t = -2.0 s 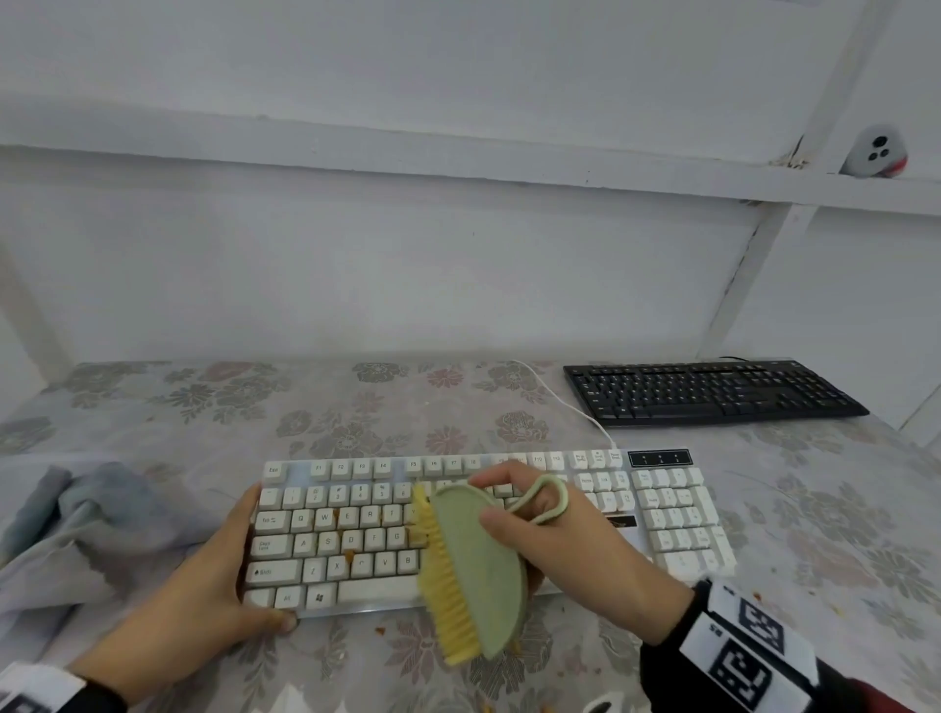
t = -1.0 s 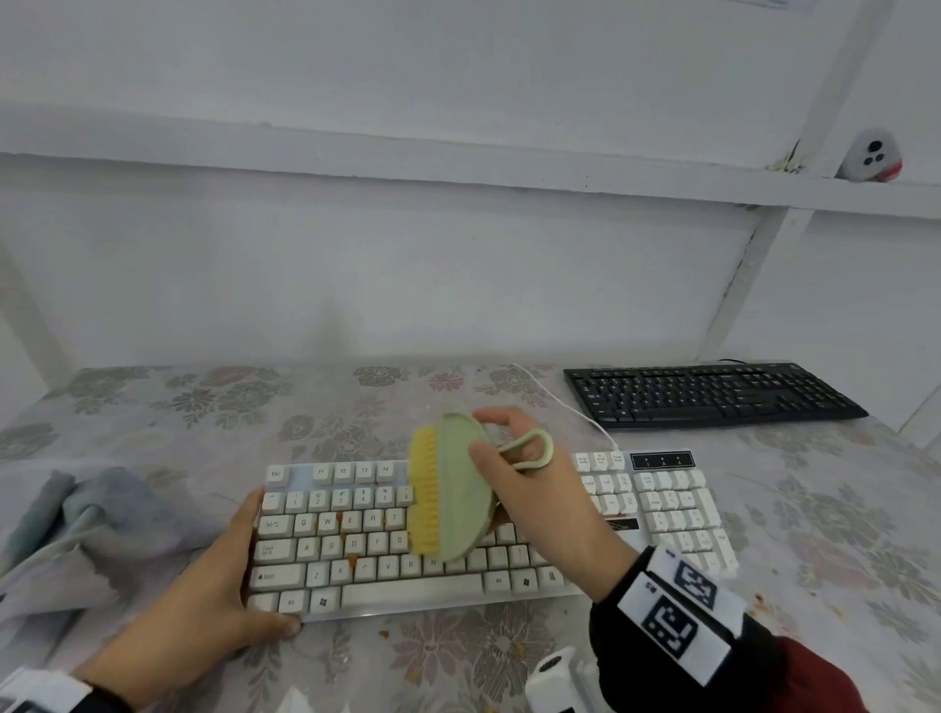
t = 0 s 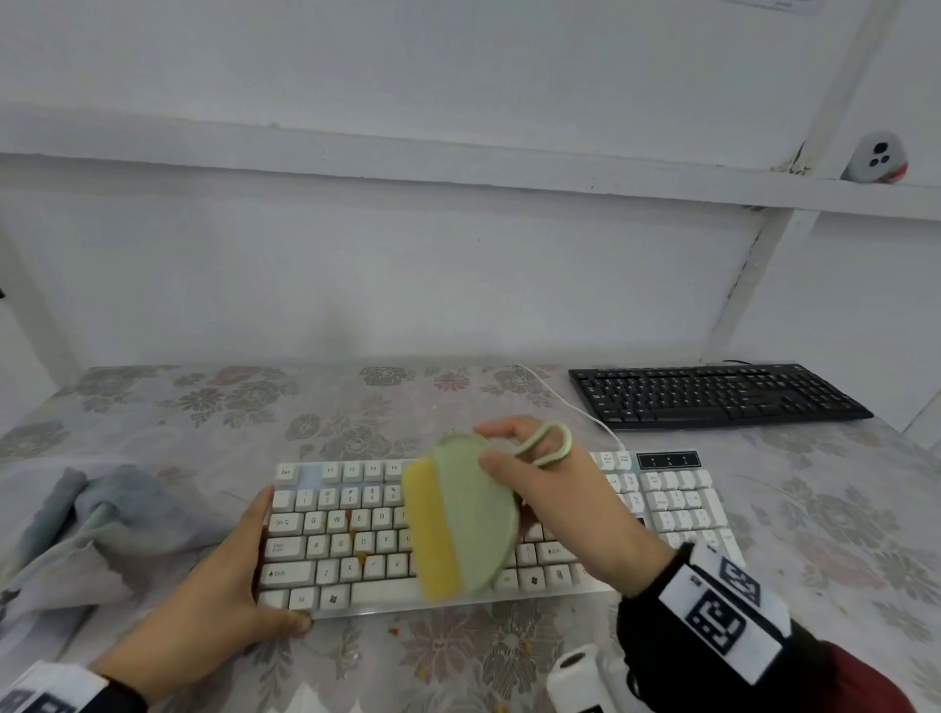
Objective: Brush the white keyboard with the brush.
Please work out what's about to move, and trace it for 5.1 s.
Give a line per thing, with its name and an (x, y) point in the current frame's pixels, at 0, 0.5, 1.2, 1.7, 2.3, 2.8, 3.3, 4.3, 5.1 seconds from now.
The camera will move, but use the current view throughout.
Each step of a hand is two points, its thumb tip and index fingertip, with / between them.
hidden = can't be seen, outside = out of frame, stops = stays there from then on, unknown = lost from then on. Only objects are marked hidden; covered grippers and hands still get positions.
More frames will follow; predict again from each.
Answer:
green hand brush with yellow bristles: (465, 515) (452, 554) (438, 558) (429, 579) (415, 548) (400, 514) (400, 453) (382, 564) (373, 575)
right hand: (483, 453)/(466, 437) (456, 483)/(440, 469) (438, 477)/(421, 463) (433, 514)/(418, 500) (423, 490)/(408, 476) (409, 470)/(398, 452) (419, 416)/(412, 391) (393, 514)/(383, 495) (373, 495)/(364, 482)

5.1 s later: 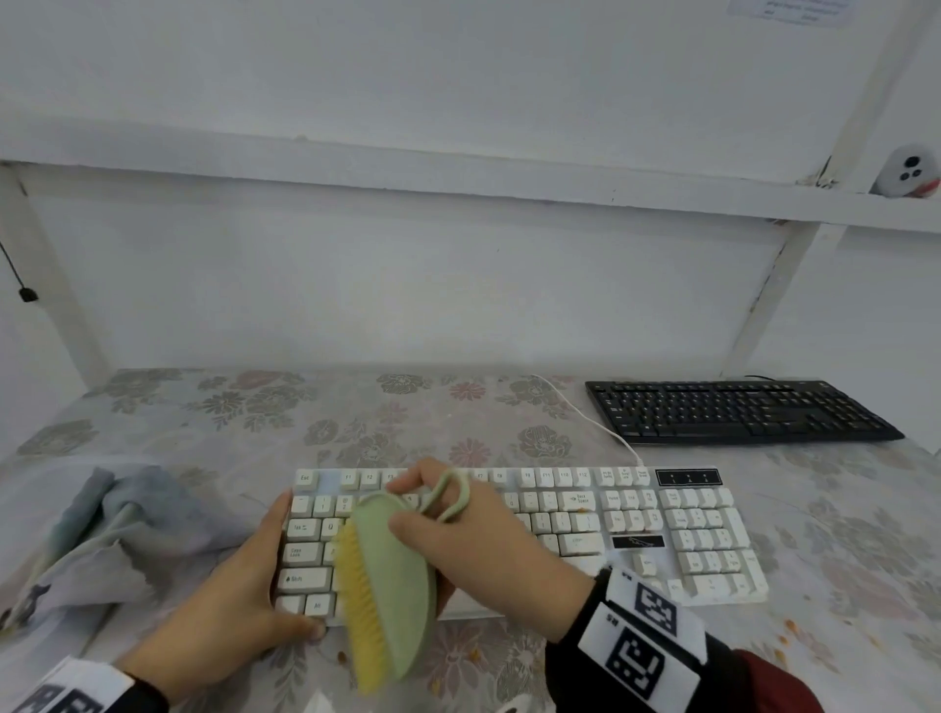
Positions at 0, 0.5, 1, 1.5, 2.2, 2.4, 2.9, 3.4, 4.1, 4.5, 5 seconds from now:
green hand brush with yellow bristles: (390, 585) (375, 603) (358, 540) (360, 509) (400, 447) (385, 477) (330, 483) (392, 481) (517, 470) (553, 472) (658, 472)
right hand: (391, 504)/(382, 491) (388, 544)/(376, 527) (368, 498)/(360, 480) (370, 476)/(366, 448) (385, 450)/(420, 463) (376, 456)/(400, 467) (326, 474)/(328, 482) (392, 478)/(382, 477) (524, 462)/(527, 479) (567, 463)/(572, 475) (673, 461)/(679, 472)

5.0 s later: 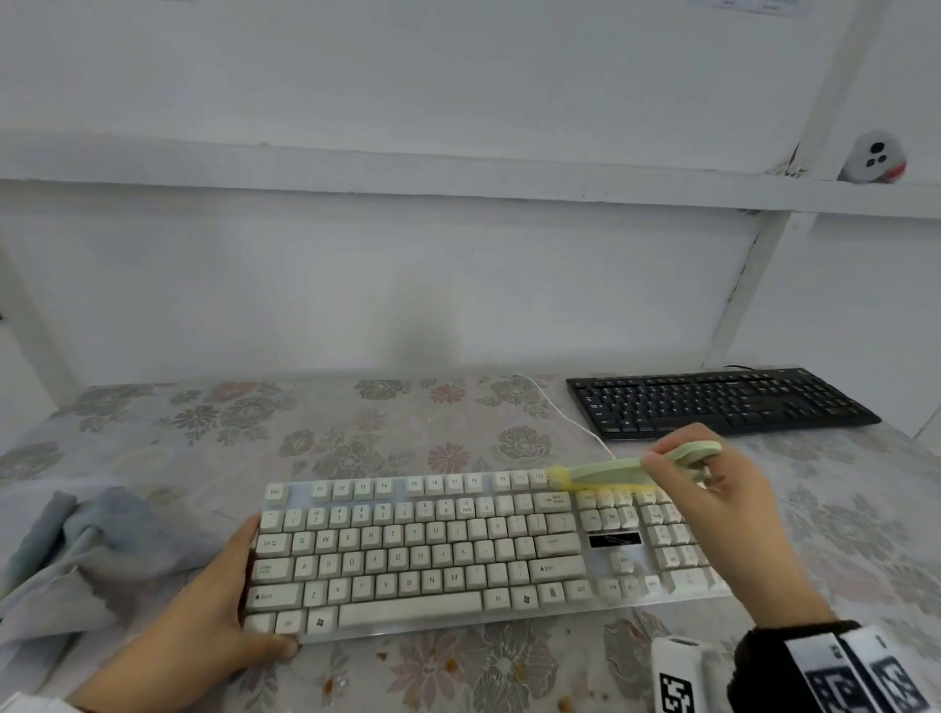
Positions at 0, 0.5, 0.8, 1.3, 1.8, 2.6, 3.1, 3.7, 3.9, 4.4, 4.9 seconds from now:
green hand brush with yellow bristles: (629, 470) (662, 474) (714, 466) (754, 464) (314, 514) (289, 525) (401, 511) (460, 510) (474, 499) (541, 499) (605, 477)
right hand: (643, 458)/(649, 469) (678, 461)/(683, 473) (733, 447)/(740, 460) (768, 441)/(770, 449) (312, 497)/(314, 505) (287, 528)/(293, 522) (404, 499)/(407, 507) (471, 494)/(471, 510) (485, 485)/(487, 500) (555, 481)/(557, 497) (614, 454)/(617, 466)

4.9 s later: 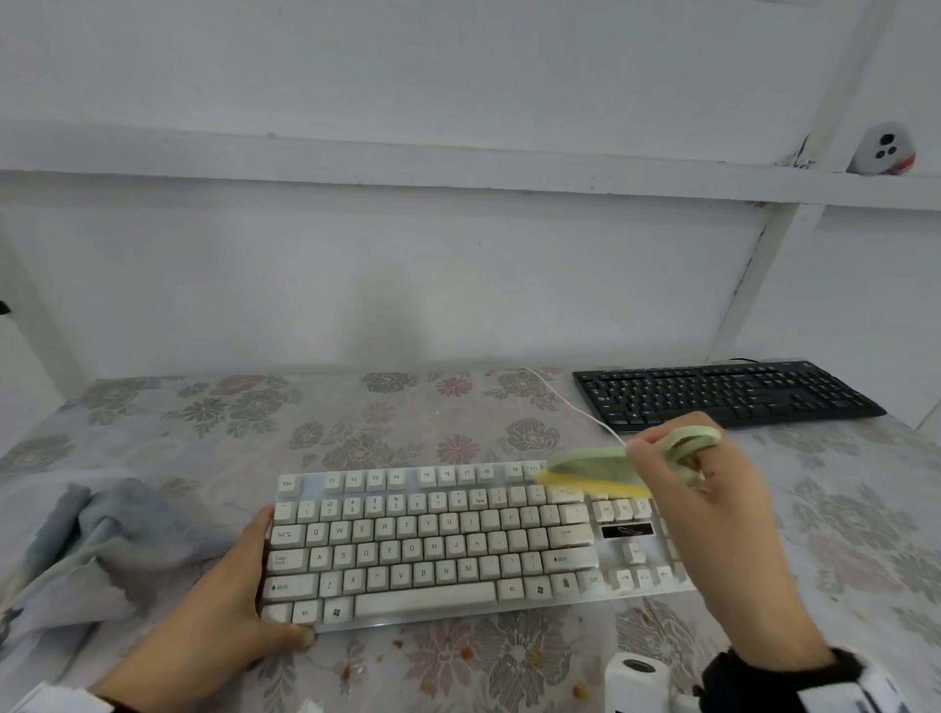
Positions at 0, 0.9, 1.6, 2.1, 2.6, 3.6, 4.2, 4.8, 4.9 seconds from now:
green hand brush with yellow bristles: (620, 468) (679, 475) (742, 480) (504, 490) (336, 536) (405, 530) (455, 533) (504, 524) (535, 521)
right hand: (629, 445)/(632, 457) (699, 456)/(705, 472) (764, 463)/(767, 469) (496, 480)/(501, 486) (329, 544)/(329, 534) (405, 521)/(407, 522) (461, 523)/(460, 526) (512, 510)/(519, 514) (542, 508)/(546, 514)

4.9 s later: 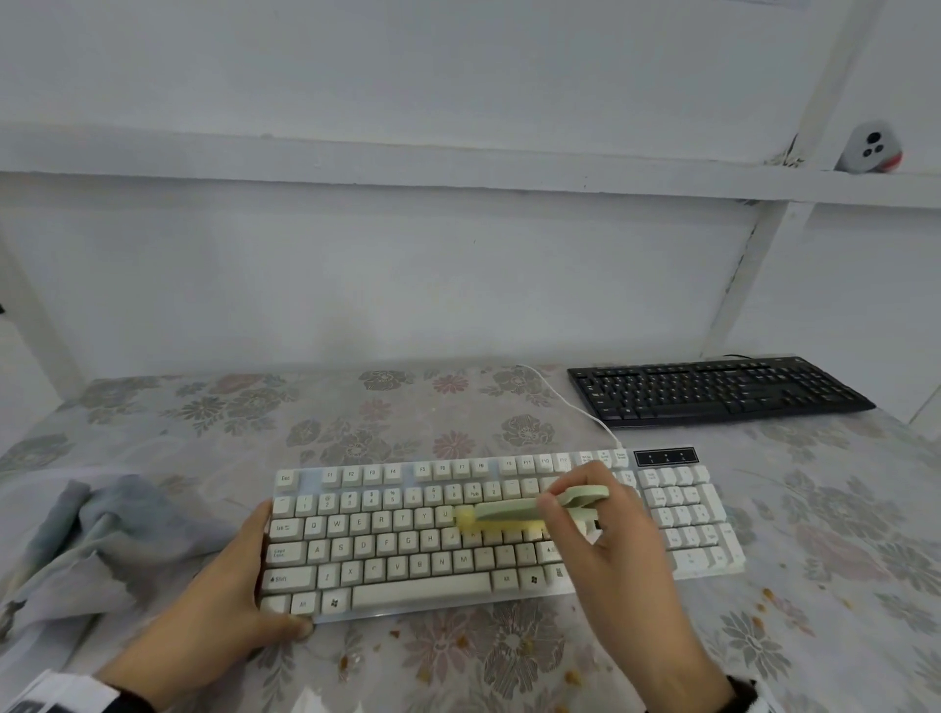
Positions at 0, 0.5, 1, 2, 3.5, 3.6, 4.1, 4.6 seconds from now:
green hand brush with yellow bristles: (528, 510) (580, 486) (597, 500) (680, 492) (741, 471) (651, 478) (282, 570) (319, 545)
right hand: (535, 498)/(538, 504) (594, 477)/(601, 493) (607, 484)/(615, 502) (692, 475)/(710, 492) (746, 451)/(755, 462) (649, 462)/(655, 480) (262, 583)/(288, 560) (317, 555)/(318, 531)

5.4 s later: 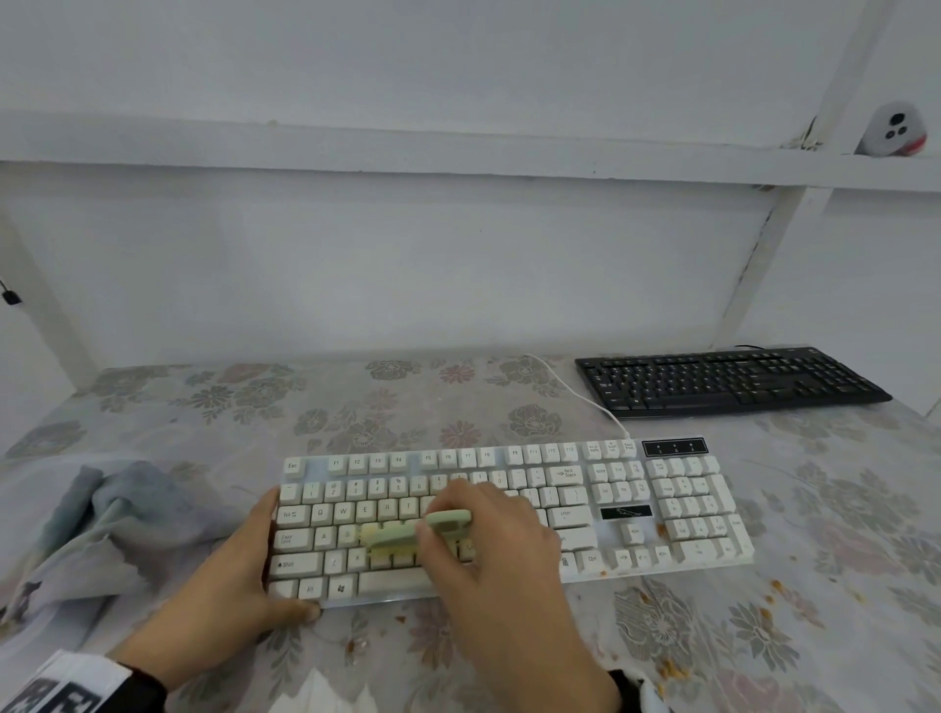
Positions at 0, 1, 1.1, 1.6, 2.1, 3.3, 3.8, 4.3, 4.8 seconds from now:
green hand brush with yellow bristles: (413, 532) (516, 520) (506, 521) (587, 516) (596, 515) (757, 498) (743, 498) (758, 504) (805, 500)
right hand: (424, 542)/(413, 526) (520, 512)/(522, 500) (525, 520)/(521, 494) (591, 499)/(598, 502) (613, 504)/(619, 511) (773, 479)/(779, 482) (750, 495)/(755, 493) (767, 498)/(769, 493) (807, 484)/(816, 497)

